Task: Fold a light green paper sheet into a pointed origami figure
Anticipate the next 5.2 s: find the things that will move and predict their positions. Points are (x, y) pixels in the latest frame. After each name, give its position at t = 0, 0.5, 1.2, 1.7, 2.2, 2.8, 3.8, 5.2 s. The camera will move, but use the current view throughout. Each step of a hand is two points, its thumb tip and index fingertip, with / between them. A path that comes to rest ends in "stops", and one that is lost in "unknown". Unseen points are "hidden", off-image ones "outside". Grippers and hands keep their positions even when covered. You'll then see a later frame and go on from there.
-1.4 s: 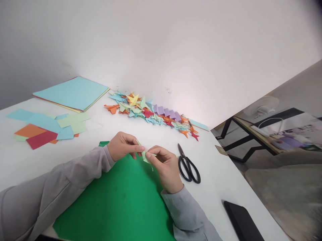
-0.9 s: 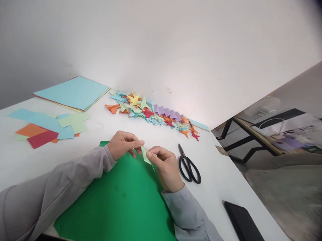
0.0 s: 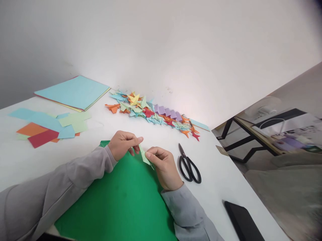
left hand: (146, 139)/(139, 149) (149, 154)/(146, 153) (140, 152)/(142, 160) (142, 151)/(142, 149) (148, 146)/(143, 149) (149, 149)/(147, 152) (149, 153)/(144, 150) (148, 151)/(140, 149)
right hand: (145, 153)/(147, 157) (148, 152)/(148, 154) (148, 157)/(141, 155) (153, 156)/(145, 153) (151, 157)/(148, 153) (147, 151)/(147, 164) (150, 153)/(148, 167) (144, 155)/(145, 152)

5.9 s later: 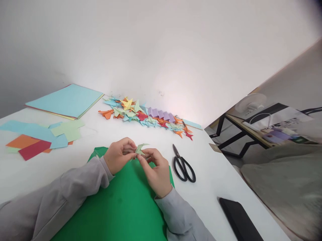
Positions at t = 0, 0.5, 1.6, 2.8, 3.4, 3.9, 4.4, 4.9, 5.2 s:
light green origami figure: (140, 150) (137, 150) (140, 151) (122, 134) (124, 133) (124, 135) stops
black scissors: (182, 165) (182, 165) (182, 165) (148, 149) (143, 164) (144, 165) (144, 167) stops
left hand: (139, 156)/(135, 148) (142, 154)/(134, 148) (137, 156)/(141, 144) (129, 137)/(125, 132) (127, 139)/(125, 132) (131, 139)/(127, 136) (127, 142)/(124, 139) stops
right hand: (140, 155)/(141, 154) (142, 154)/(141, 151) (144, 157)/(141, 160) (149, 144)/(144, 139) (149, 149)/(126, 155) (149, 149)/(127, 156) (147, 151)/(128, 161) (144, 153)/(127, 161) (143, 155)/(128, 161)

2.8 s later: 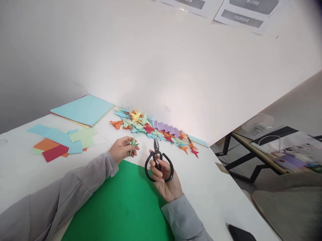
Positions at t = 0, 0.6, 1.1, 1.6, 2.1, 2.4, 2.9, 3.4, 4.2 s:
black scissors: (158, 162) (155, 176) (156, 177) (156, 179) (157, 179) stops
left hand: (140, 148)/(136, 143) (137, 149)/(135, 142) (142, 150)/(137, 147) (138, 153)/(135, 149) (139, 153)/(135, 148) (139, 154)/(135, 149) stops
right hand: (158, 157)/(154, 152) (159, 163)/(137, 165) (159, 162)/(137, 166) (157, 163)/(138, 172) (154, 166)/(137, 172) (154, 167)/(138, 171) (153, 168)/(138, 173) (152, 169)/(139, 175) (151, 170)/(138, 176)

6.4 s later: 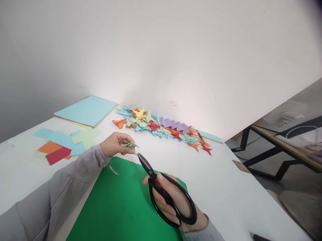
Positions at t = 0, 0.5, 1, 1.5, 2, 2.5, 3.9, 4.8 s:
light green origami figure: (131, 146) (137, 141) (139, 144) (141, 146) (141, 146) (141, 147) (137, 150) (137, 150)
black scissors: (162, 188) (166, 178) (152, 185) (152, 185) (153, 185) (153, 185) (154, 189) (155, 189)
left hand: (135, 154)/(134, 147) (135, 149)/(139, 140) (139, 143)/(140, 144) (141, 145)/(142, 146) (142, 146)/(142, 146) (141, 148)/(142, 147) (136, 156)/(135, 147) (136, 155)/(135, 147)
right hand: (156, 173)/(144, 180) (168, 165)/(150, 165) (159, 168)/(134, 173) (159, 167)/(134, 173) (158, 167)/(134, 173) (158, 167)/(134, 172) (153, 174)/(136, 177) (155, 172)/(137, 180)

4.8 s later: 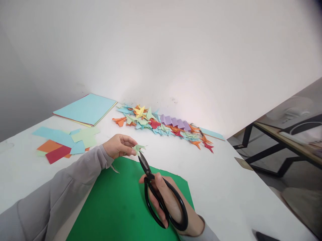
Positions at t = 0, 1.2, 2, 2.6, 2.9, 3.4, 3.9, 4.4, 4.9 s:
light green origami figure: (138, 149) (138, 148) (131, 143) (147, 165) (148, 167) (146, 165) stops
black scissors: (156, 188) (158, 189) (173, 159) (180, 165) stops
left hand: (136, 153)/(136, 145) (136, 154)/(136, 145) (138, 148)/(137, 141) (160, 173)/(151, 165) (158, 176)/(153, 170) (156, 171)/(152, 165) (153, 172)/(150, 163) (151, 171)/(150, 163) (152, 171)/(152, 162)
right hand: (156, 170)/(138, 178) (157, 171)/(139, 183) (174, 163)/(173, 160) (153, 167)/(152, 165) (153, 167)/(153, 168) (153, 167)/(151, 167) (152, 169)/(151, 173) stops

